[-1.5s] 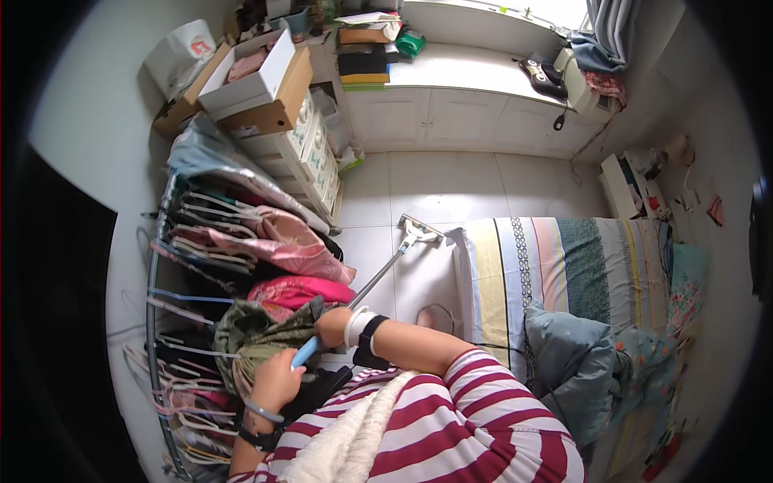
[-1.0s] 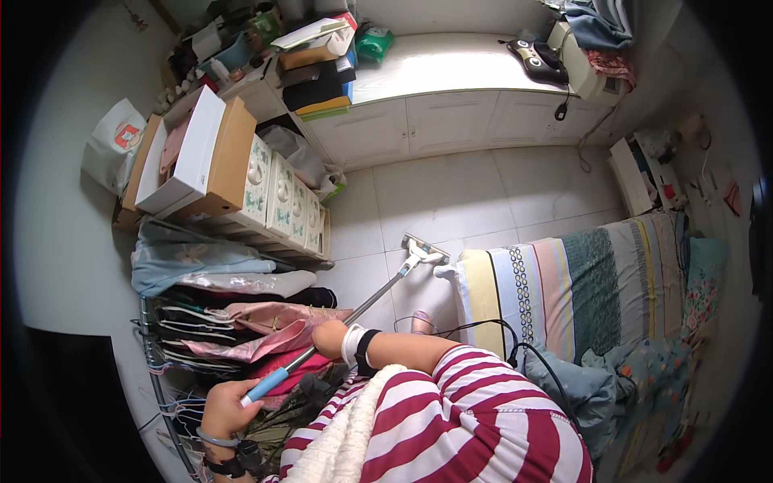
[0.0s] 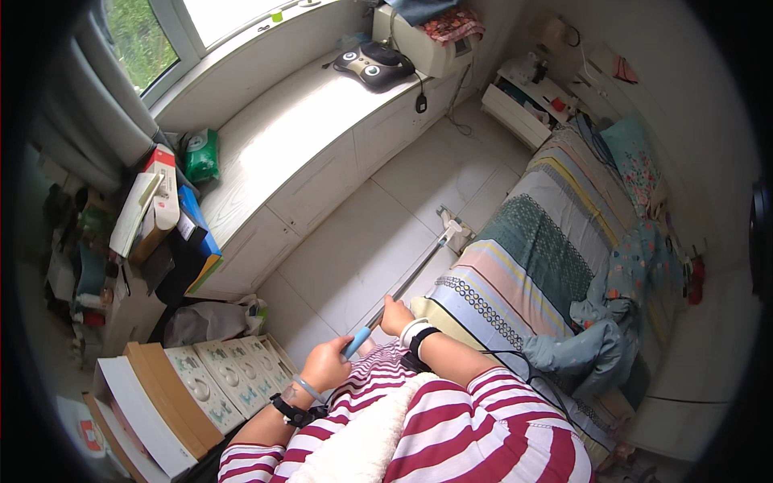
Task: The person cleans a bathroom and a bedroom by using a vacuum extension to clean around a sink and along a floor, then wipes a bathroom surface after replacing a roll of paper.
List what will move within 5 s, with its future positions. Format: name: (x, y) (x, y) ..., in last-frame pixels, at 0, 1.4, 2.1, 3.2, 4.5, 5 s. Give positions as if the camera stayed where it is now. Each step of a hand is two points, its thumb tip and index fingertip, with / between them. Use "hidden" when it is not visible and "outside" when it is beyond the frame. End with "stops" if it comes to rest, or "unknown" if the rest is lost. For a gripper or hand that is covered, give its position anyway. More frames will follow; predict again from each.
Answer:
long-handled mop with blue grip: (402, 286) (468, 154) (452, 119) (451, 131) (465, 101) (454, 120)
left hand: (344, 362)/(350, 341) (426, 160)/(427, 152) (395, 88)/(398, 85) (412, 130)/(407, 124) (452, 119)/(445, 112) (441, 123)/(428, 121)
right hand: (382, 318)/(387, 301) (442, 179)/(444, 173) (409, 137)/(416, 136) (433, 166)/(429, 162) (460, 133)/(456, 130) (444, 151)/(441, 155)

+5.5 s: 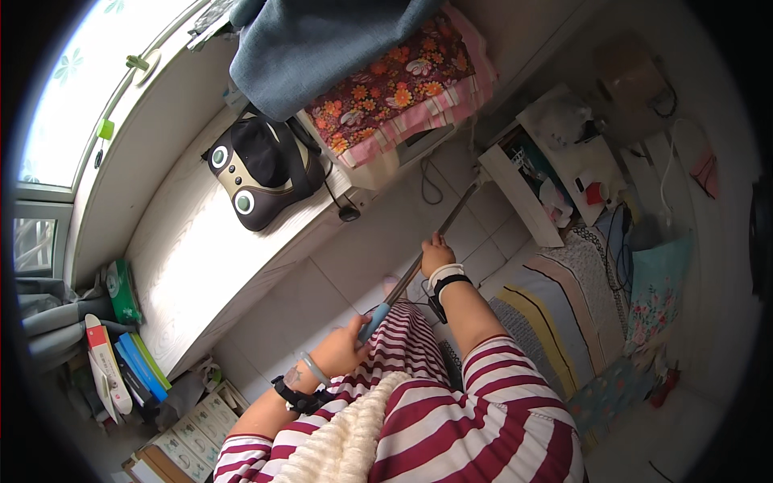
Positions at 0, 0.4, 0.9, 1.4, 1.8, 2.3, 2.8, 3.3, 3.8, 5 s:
long-handled mop with blue grip: (442, 229) (352, 311) (461, 260) (410, 294) (343, 326) (452, 280) (341, 358) (327, 378) (349, 371) (329, 374)
left hand: (366, 351)/(365, 324) (242, 425)/(238, 400) (361, 351)/(364, 323) (284, 380)/(287, 353) (214, 425)/(210, 401) (349, 367)/(352, 342) (220, 428)/(220, 405) (220, 445)/(217, 429) (249, 443)/(247, 424) (248, 437)/(243, 423)
right hand: (424, 255)/(424, 248) (322, 345)/(324, 331) (428, 277)/(431, 267) (372, 311)/(376, 296) (296, 358)/(297, 346) (421, 294)/(429, 279) (306, 363)/(313, 354) (299, 383)/(298, 377) (331, 364)/(334, 357) (323, 362)/(326, 356)

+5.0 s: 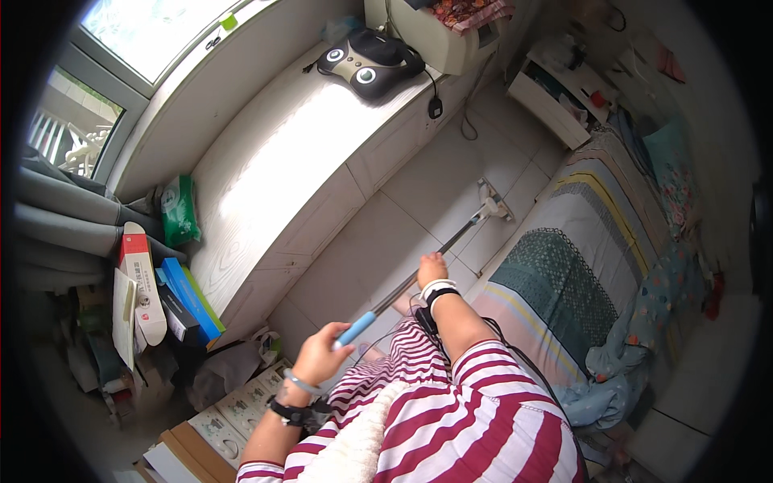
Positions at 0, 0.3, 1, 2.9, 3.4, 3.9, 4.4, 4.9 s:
long-handled mop with blue grip: (442, 249) (429, 236) (403, 221) (305, 404) (333, 469) (316, 443) (389, 482) (379, 469)
left hand: (349, 351)/(343, 331) (339, 357)/(331, 336) (312, 355)/(303, 335) outside outside outside outside outside
right hand: (420, 268)/(421, 264) (406, 265)/(406, 261) (378, 264)/(378, 253) (330, 409)/(328, 410) (374, 481)/(369, 477) (353, 445)/(351, 442) outside/(430, 482) (415, 475)/(409, 470)

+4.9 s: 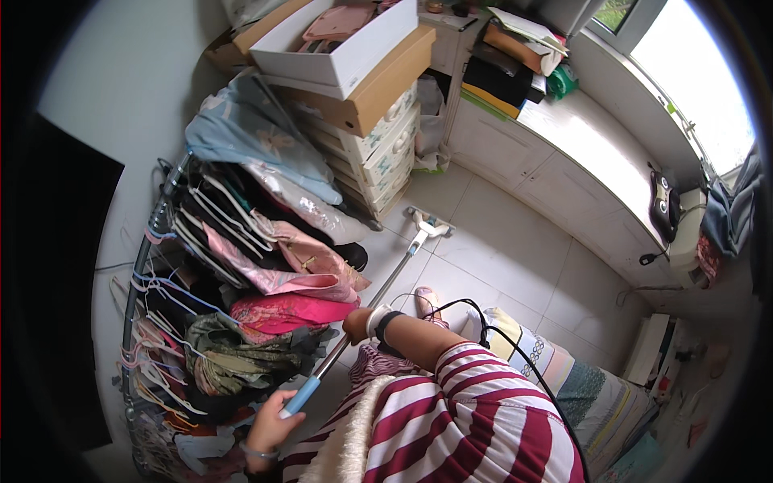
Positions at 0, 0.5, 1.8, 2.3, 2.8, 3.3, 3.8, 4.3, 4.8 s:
long-handled mop with blue grip: (374, 302) (441, 262) (519, 285) (437, 276) (378, 291) (484, 310) (367, 339) (305, 395) (339, 354)
left hand: (306, 419)/(297, 398) (362, 356)/(358, 330) (426, 293)/(441, 273) (284, 276)/(307, 248) (225, 330)/(237, 304) (378, 344)/(392, 325) (255, 418)/(255, 395) outside/(240, 466) (302, 460)/(292, 445)
right hand: (354, 347)/(354, 338) (407, 301)/(410, 291) (468, 291)/(473, 293) (375, 277)/(378, 278) (322, 300)/(327, 297) (447, 318)/(448, 314) (335, 356)/(333, 351) (294, 423)/(296, 409) (337, 372)/(335, 365)

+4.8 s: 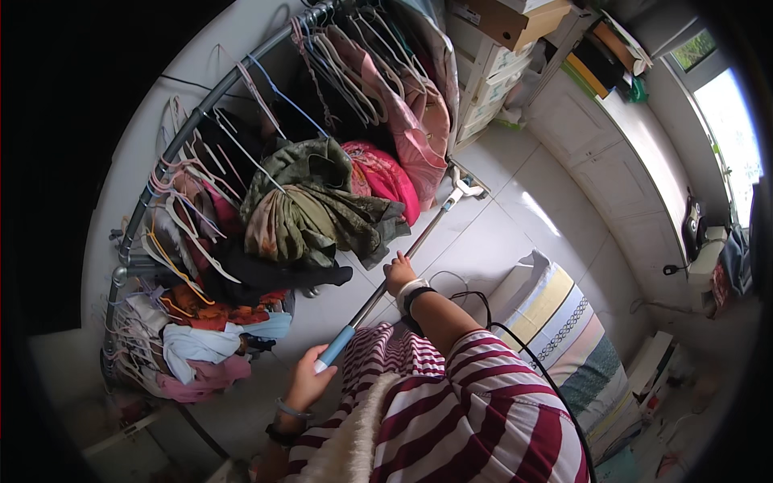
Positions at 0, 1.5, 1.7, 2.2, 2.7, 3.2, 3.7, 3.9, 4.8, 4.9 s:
long-handled mop with blue grip: (409, 252) (429, 293) (399, 332) (302, 396) (385, 364) (321, 402) (263, 428) (283, 414) (267, 410) (270, 413)
left hand: (335, 371)/(327, 350) (348, 391)/(342, 369) (303, 411)/(301, 391) (223, 459)/(218, 445) (302, 435)/(304, 413) (235, 448)/(234, 430) (192, 468)/(188, 457) (208, 455)/(204, 444) outside outside
right hand: (389, 281)/(387, 273) (413, 307)/(416, 295) (383, 335)/(389, 327) (285, 414)/(290, 402) (374, 363)/(378, 354) (309, 398)/(315, 393) (250, 429)/(254, 422) (275, 410)/(278, 406) (270, 429)/(273, 425) (276, 431)/(278, 427)

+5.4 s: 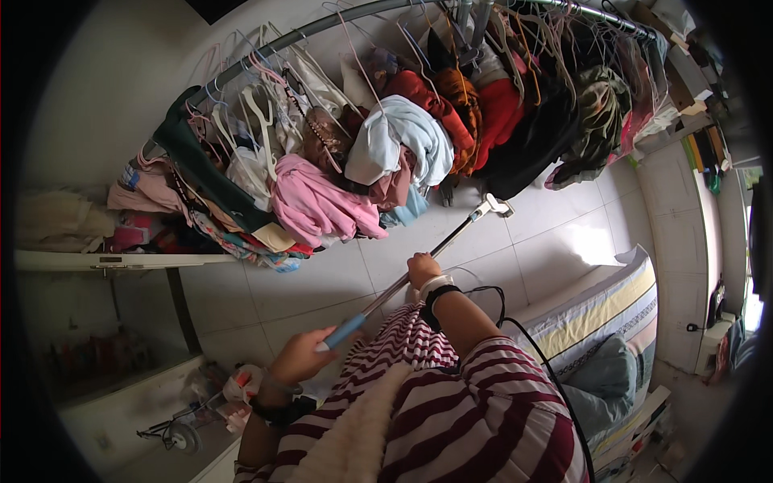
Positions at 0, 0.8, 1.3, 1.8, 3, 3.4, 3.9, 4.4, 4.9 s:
long-handled mop with blue grip: (436, 250) (323, 336) (405, 285) (376, 302) (362, 337) (278, 344) (239, 342) (296, 322) (229, 330)
left hand: (334, 354)/(333, 329) (214, 430)/(212, 413) (283, 371)/(288, 346) (244, 352)/(249, 331) (236, 368)/(252, 350) (164, 347)/(172, 333) (137, 339)/(140, 325) (197, 351)/(201, 336) (152, 376)/(153, 363)
right hand: (407, 273)/(411, 270) (296, 374)/(303, 363) (371, 302)/(376, 291) (349, 301)/(358, 292) (349, 329)/(358, 323) (264, 327)/(272, 325) (227, 330)/(233, 328) (298, 317)/(306, 313) (230, 336)/(233, 332)

